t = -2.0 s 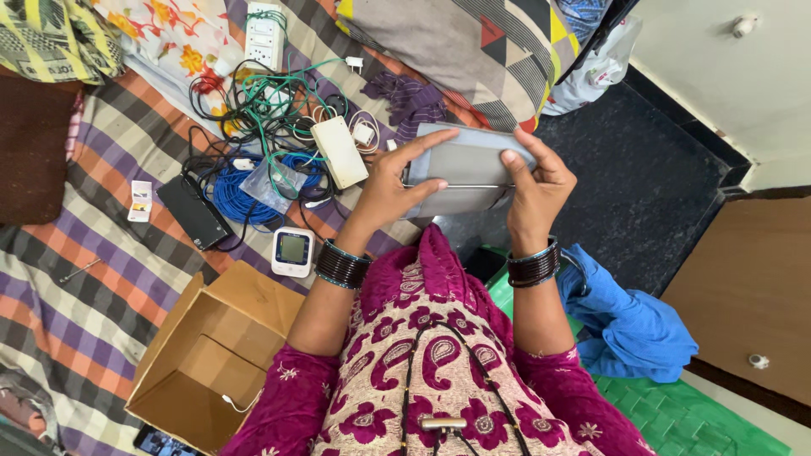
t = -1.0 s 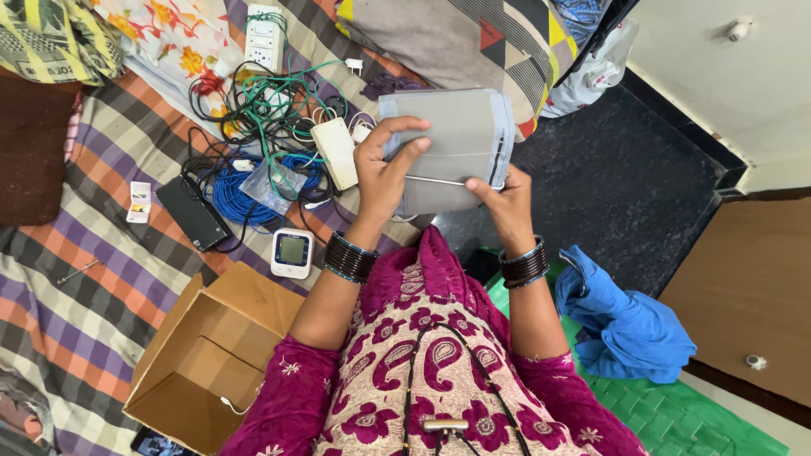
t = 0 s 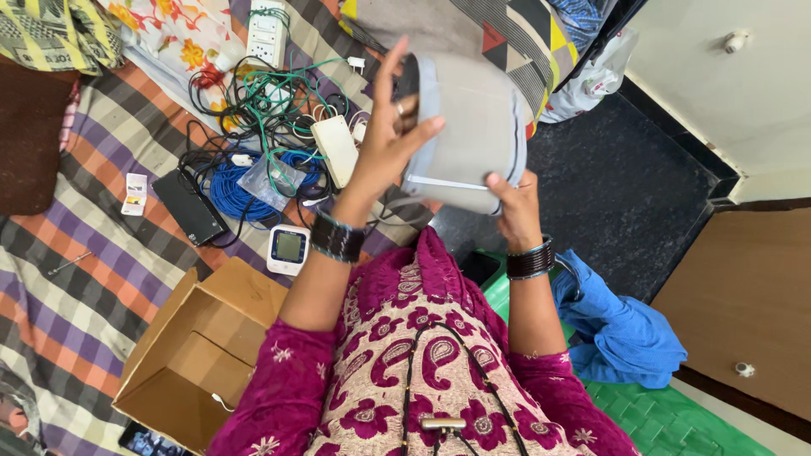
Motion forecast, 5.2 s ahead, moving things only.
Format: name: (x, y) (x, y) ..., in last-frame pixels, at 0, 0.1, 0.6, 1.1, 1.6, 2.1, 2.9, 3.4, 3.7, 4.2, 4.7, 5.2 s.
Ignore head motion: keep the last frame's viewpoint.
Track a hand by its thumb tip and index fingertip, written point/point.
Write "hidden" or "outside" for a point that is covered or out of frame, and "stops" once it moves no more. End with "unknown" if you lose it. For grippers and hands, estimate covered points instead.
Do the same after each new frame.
grey blood pressure cuff with tube: (464, 130) (473, 163) (460, 160) (449, 150) (456, 157) (460, 156) (533, 141) (536, 148) (535, 124) (535, 103) (419, 125) (406, 132)
left hand: (436, 129)/(411, 59) (432, 131)/(414, 109) (433, 142)/(443, 143) (439, 136)/(443, 127) (435, 139)/(441, 129) (425, 147)/(421, 129) (513, 149)/(508, 142) (517, 157)/(512, 129) (508, 127)/(503, 122) (488, 132)/(482, 120) (433, 110)/(416, 94) (405, 120)/(398, 94)
right hand: (491, 178)/(485, 163) (504, 167)/(495, 155) (486, 173)/(480, 163) (474, 179)/(470, 166) (487, 169)/(474, 166) (492, 171)/(477, 159) (580, 125)/(566, 115) (585, 110)/(565, 104) (593, 101)/(577, 88) (560, 125)/(551, 103) (463, 171)/(476, 156) (424, 175)/(418, 157)

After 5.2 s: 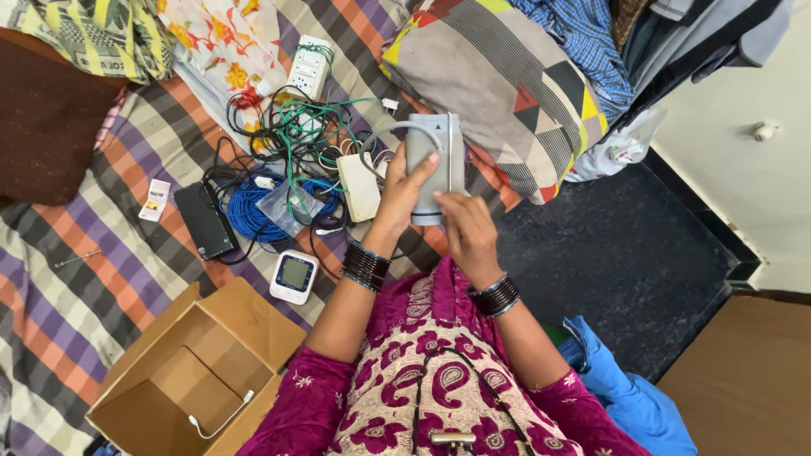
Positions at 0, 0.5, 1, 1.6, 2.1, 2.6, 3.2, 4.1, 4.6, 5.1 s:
grey blood pressure cuff with tube: (433, 167) (427, 164) (420, 169) (457, 207) (462, 184) (457, 207) (464, 199) (471, 203) (467, 203) (461, 198)
left hand: (434, 156)/(430, 132) (427, 157)/(433, 149) (439, 173)/(437, 166) (448, 200)/(447, 168) (439, 174)/(443, 161) (458, 188)/(457, 152) (459, 193)/(461, 168) (453, 186)/(454, 162) (446, 175)/(462, 171) (450, 168)/(464, 173)
right hand: (445, 209)/(443, 191) (448, 203)/(450, 179) (439, 205)/(447, 181) (472, 167)/(471, 174) (482, 174)/(486, 162) (467, 173)/(468, 167) (466, 170)/(493, 148) (477, 177)/(489, 172) (484, 183)/(485, 158) (469, 181)/(480, 160)

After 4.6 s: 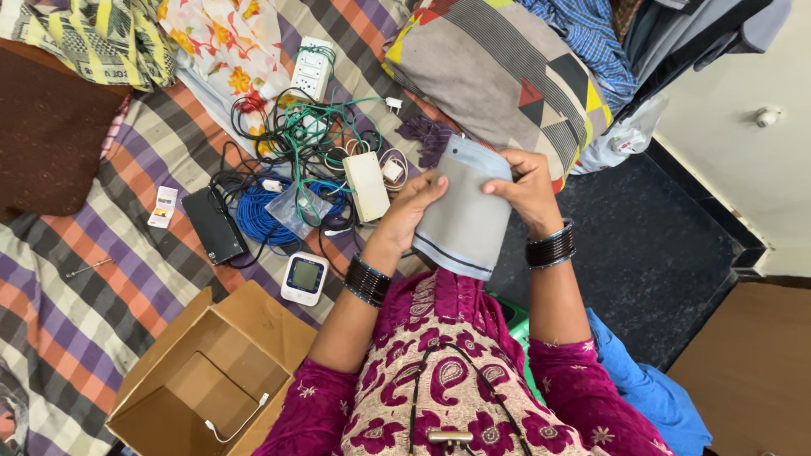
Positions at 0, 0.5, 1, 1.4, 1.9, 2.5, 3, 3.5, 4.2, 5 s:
grey blood pressure cuff with tube: (465, 208) (459, 203) (448, 199) (444, 204) (445, 212) (448, 219) stops
left hand: (443, 181)/(459, 175) (447, 173)/(462, 177) (428, 198)/(451, 184) (422, 191)/(445, 191) (444, 209)/(438, 172) (438, 225)/(446, 188) (429, 224)/(447, 191) (437, 211)/(445, 191) (458, 199)/(454, 171) (472, 235)/(454, 149)
right hand: (481, 187)/(482, 162) (466, 185)/(476, 164) (459, 172)/(478, 152) (459, 177)/(466, 182) (451, 186)/(461, 167) (449, 196)/(458, 174) (456, 197)/(452, 165) (458, 188)/(454, 181) (461, 164)/(459, 175) (452, 180)/(454, 174)

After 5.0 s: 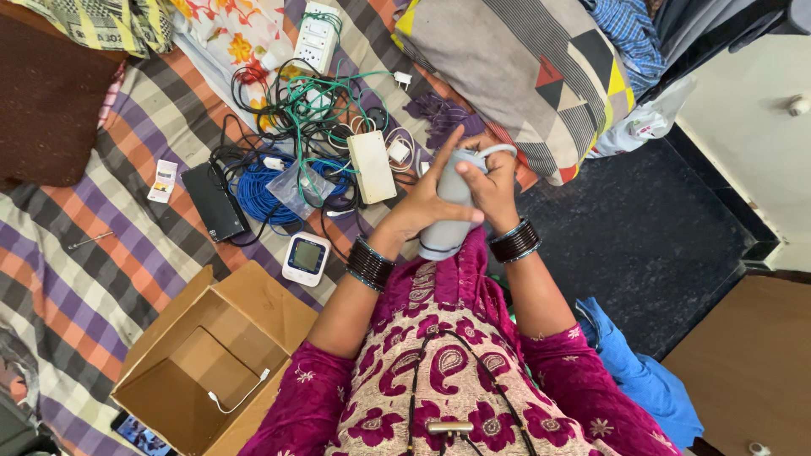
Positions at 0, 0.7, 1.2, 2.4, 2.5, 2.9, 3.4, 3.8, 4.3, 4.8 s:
grey blood pressure cuff with tube: (451, 203) (464, 193) (465, 193) (457, 170) (459, 172) (453, 181) (450, 176) (456, 188) (459, 190) (460, 196)
left hand: (477, 220)/(462, 129) (478, 227)/(484, 184) (474, 216)/(480, 191) (448, 193)/(431, 160) (454, 197)/(435, 159) (459, 208)/(455, 162) (452, 205)/(450, 162) (459, 213)/(468, 184) (463, 220)/(469, 188) (454, 224)/(467, 194)
right hand: (458, 162)/(460, 156) (468, 157)/(480, 148) (459, 149)/(472, 157) (469, 148)/(473, 146) (470, 146)/(475, 145) (466, 144)/(476, 122) (466, 143)/(474, 131) (460, 160)/(469, 141) (452, 169)/(471, 137) (465, 167)/(460, 148)

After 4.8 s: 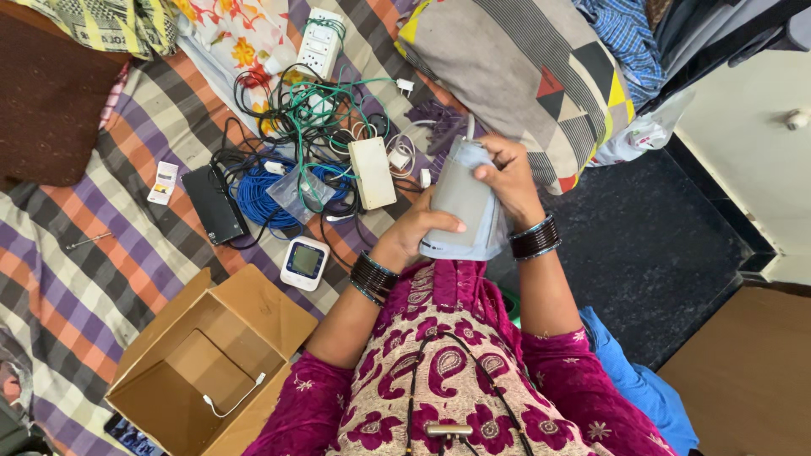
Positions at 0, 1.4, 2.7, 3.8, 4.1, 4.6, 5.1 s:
grey blood pressure cuff with tube: (464, 200) (463, 198) (472, 198) (481, 194) (480, 191) (478, 197) (471, 179)
left hand: (457, 228)/(471, 198) (468, 222)/(473, 195) (465, 214)/(483, 194) (482, 191)/(483, 177) (477, 188)/(486, 177) (480, 207)/(490, 190) (478, 204)/(469, 174)
right hand: (470, 171)/(464, 152) (457, 171)/(484, 170) (476, 187)/(477, 156) (467, 164)/(476, 152) (476, 163)/(476, 138) (494, 181)/(472, 151) (459, 170)/(470, 156)

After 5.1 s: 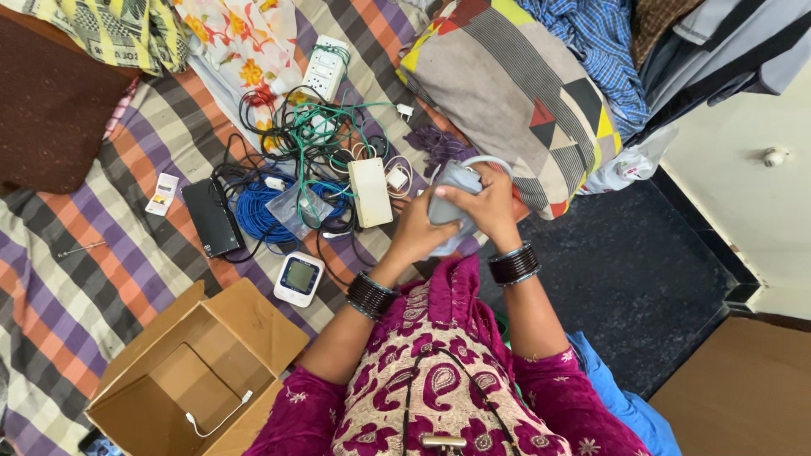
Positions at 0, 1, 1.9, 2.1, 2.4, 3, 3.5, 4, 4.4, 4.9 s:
grey blood pressure cuff with tube: (454, 203) (443, 204) (437, 201) (439, 207) (442, 204) (435, 209) (390, 137) (414, 145) (470, 216) (391, 140)
left hand: (460, 227)/(453, 198) (447, 222)/(452, 206) (447, 217)/(452, 190) (443, 225)/(454, 205) (447, 219)/(456, 209) (437, 222)/(447, 219) (402, 163)/(377, 130) (397, 151)/(397, 131) (440, 220)/(458, 192) (378, 171)/(364, 133)
right hand: (442, 193)/(454, 181) (441, 182)/(448, 145) (460, 172)/(456, 185) (459, 179)/(451, 166) (448, 180)/(435, 168) (473, 171)/(489, 140) (437, 199)/(439, 191) (449, 221)/(451, 206) (477, 142)/(483, 134) (446, 200)/(448, 205)

